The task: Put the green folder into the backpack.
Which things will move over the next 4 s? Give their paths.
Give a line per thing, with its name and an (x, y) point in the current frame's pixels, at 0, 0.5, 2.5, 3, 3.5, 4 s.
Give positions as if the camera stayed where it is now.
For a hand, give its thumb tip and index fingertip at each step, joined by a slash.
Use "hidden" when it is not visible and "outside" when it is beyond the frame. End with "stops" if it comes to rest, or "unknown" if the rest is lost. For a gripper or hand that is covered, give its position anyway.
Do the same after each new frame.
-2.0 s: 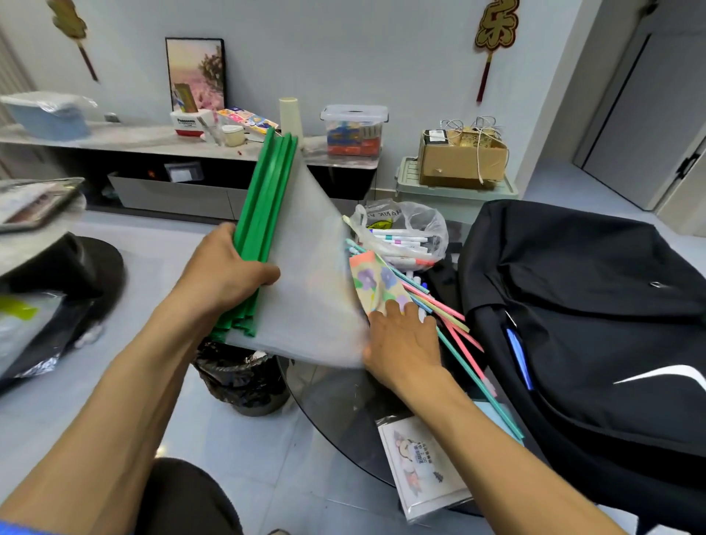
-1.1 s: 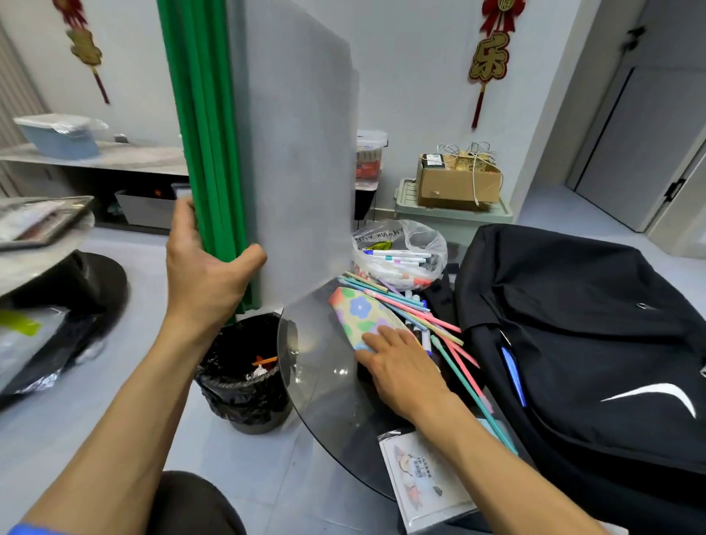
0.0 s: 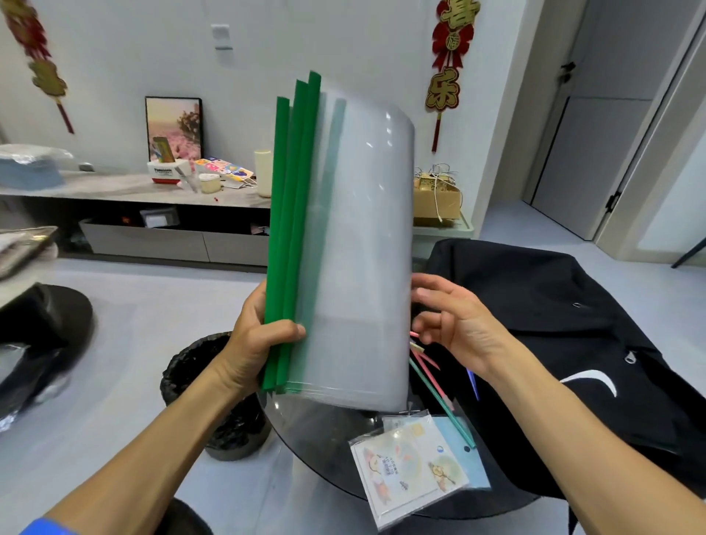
clear folders with green spines: (336, 243) (364, 252) (601, 336) (621, 385) (641, 433) (664, 488)
black backpack: (546, 347) (546, 347) (546, 347) (554, 364) (565, 337) (565, 349)
left hand: (300, 337)/(311, 293) (304, 337)/(303, 296) (550, 322)/(541, 339) (539, 308)/(536, 306) (544, 208)/(581, 210) (560, 274)/(561, 273)
right hand: (414, 295)/(405, 280) (415, 288)/(405, 275) (631, 411)/(625, 381) unknown

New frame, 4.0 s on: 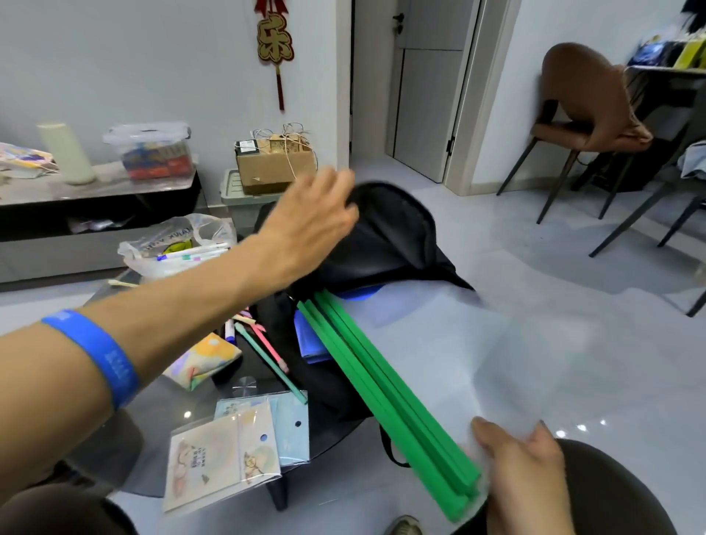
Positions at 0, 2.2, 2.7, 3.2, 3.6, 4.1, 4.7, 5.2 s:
clear folders with green spines: (430, 381) hidden hidden (402, 355) (395, 334) (375, 312) (363, 311) (369, 316)
black backpack: (359, 287) (345, 280) (363, 286) (363, 287) (370, 297) (371, 304) (363, 302) (362, 302)
left hand: (334, 217)/(344, 216) (321, 260)/(358, 240) (308, 274)/(333, 294) (313, 271)/(342, 271) (315, 274)/(360, 271) (315, 274)/(361, 270) (323, 287)/(347, 285) (338, 319)/(330, 301)

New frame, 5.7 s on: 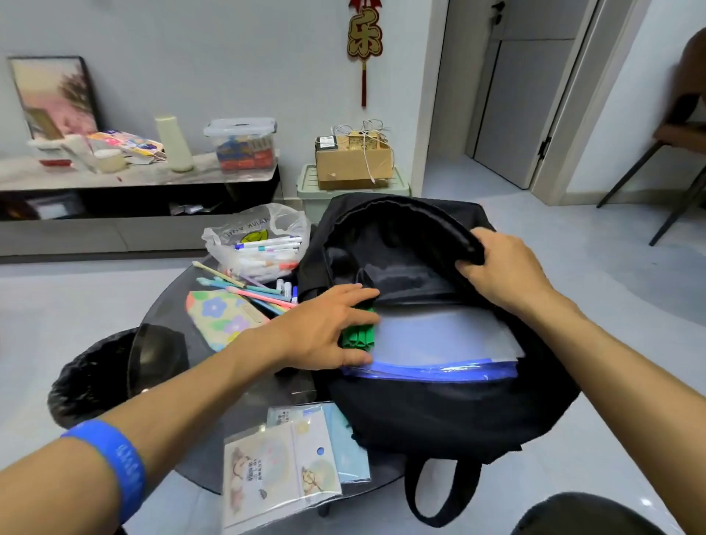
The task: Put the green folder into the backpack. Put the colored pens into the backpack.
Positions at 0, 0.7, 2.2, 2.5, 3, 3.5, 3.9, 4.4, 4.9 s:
clear folders with green spines: (419, 333) (394, 335) stops
black backpack: (430, 320) (441, 308) (441, 305) (424, 292) stops
bunch of pastel colored pens: (245, 291) (245, 291) (245, 291) (245, 291) (245, 291) (231, 300) (228, 308) (225, 308) (229, 293)
floral pencil case: (226, 322) (226, 322) (231, 341) (219, 336) (224, 347) (220, 361) (212, 366) (216, 368) (218, 369)
left hand: (373, 348)/(382, 308) (366, 203)/(373, 204) (241, 354)/(274, 323) (237, 338)/(252, 321) (191, 301)/(207, 280) (181, 336)/(198, 313) (193, 317)/(194, 313) (195, 325)/(192, 317) (196, 321)/(196, 312)
right hand: (458, 257)/(468, 253) (504, 164)/(501, 189) (347, 329)/(350, 328) (300, 343)/(308, 314) (237, 296)/(236, 291) (239, 305)/(243, 294) (217, 306)/(242, 293) (208, 311)/(228, 286) (230, 292)/(234, 284)

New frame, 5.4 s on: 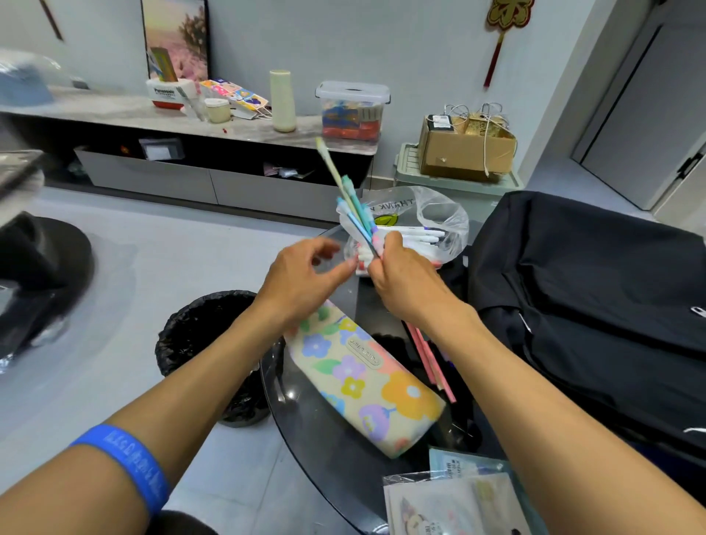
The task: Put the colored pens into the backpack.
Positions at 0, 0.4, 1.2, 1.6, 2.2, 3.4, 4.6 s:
bunch of pastel colored pens: (386, 265) (387, 214) (365, 229) (388, 306) (407, 300) (392, 279) (434, 248)
left hand: (360, 257)/(349, 241) (411, 209)/(418, 220) (383, 222)/(396, 243) (410, 317)/(396, 318) (417, 329)/(400, 325) (401, 285)/(400, 278) (462, 275)/(464, 256)
right hand: (375, 255)/(383, 254) (376, 263)/(374, 232) (451, 307)/(436, 292) (469, 343)/(469, 335) (467, 362)/(467, 350) (455, 315)/(454, 326) (458, 263)/(447, 272)

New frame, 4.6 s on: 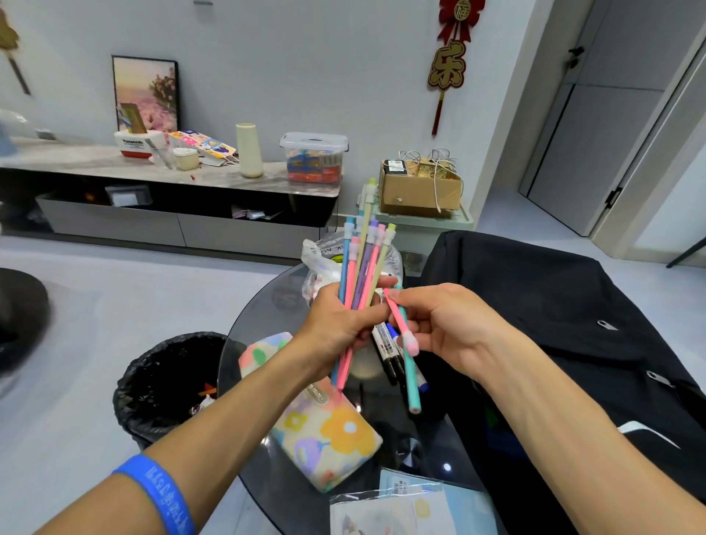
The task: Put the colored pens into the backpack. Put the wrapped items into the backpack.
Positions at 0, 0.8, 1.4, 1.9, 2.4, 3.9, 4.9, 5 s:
black backpack: (563, 364) (563, 364) (563, 364) (563, 364) (563, 364) (610, 378) (614, 415) (614, 415)
bunch of pastel colored pens: (359, 287) (364, 266) (366, 301) (490, 257) (639, 281) (531, 320) hidden hidden
plastic-wrapped card packets: (408, 510) (408, 510) (408, 510) (408, 510) (408, 510) (408, 510) outside outside
left hand: (393, 307)/(393, 290) (409, 290)/(401, 280) (373, 337)/(372, 315) (403, 298)/(422, 283) (570, 447)/(569, 395) (615, 131)/(606, 166) (558, 386)/(558, 323) (566, 434)/(571, 384)
right hand: (388, 297)/(379, 305) (383, 281)/(360, 242) (335, 309)/(349, 296) (445, 230)/(465, 240) (581, 243)/(600, 263) (548, 336)/(542, 324) outside/(431, 476) outside/(430, 478)

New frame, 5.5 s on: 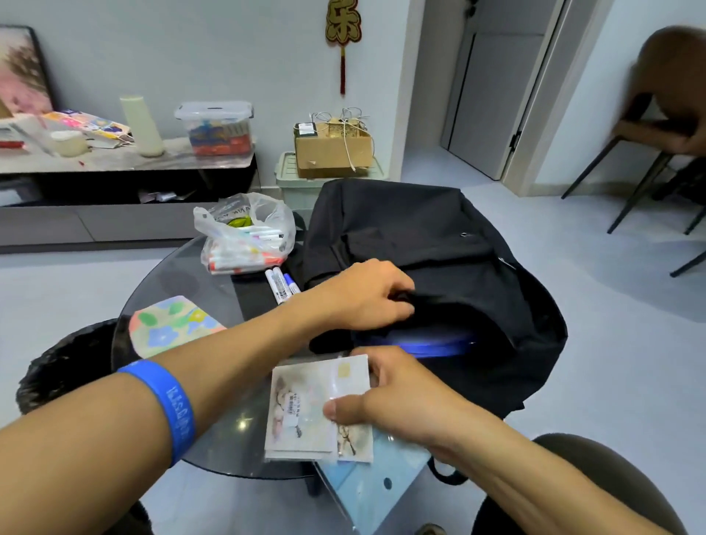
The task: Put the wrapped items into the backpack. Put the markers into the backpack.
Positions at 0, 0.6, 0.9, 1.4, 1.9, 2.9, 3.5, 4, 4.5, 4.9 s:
black backpack: (430, 292) (425, 277) (426, 277) (433, 296) (442, 279) stops
plastic-wrapped card packets: (336, 425) (449, 265) (416, 233) hidden hidden hidden hidden hidden hidden hidden
black and blue capped markers: (281, 287) (281, 287) (281, 287) (281, 287) (272, 291) (264, 252) (251, 274) (222, 259) (237, 271) (234, 259)
plastic bag of markers: (246, 234) (246, 234) (246, 234) (246, 234) (241, 229) (253, 234) (232, 268) (243, 271) (243, 276) (248, 279)
left hand: (407, 307)/(395, 311) (410, 50)/(419, 78) (418, 61)/(424, 88) (342, 199)/(330, 200) (255, 262)/(249, 267) (223, 263)/(230, 259) (206, 279)/(183, 299) (204, 302)/(185, 287) (218, 306)/(202, 283) (225, 302)/(207, 288)
right hand: (327, 411)/(326, 391) (455, 259)/(450, 260) (421, 222)/(417, 220) (388, 296)/(379, 279) (272, 279)/(258, 263) (250, 264)/(255, 245) (265, 270)/(260, 268) (209, 272)/(211, 270) (237, 285)/(238, 265) (241, 269)/(239, 258)

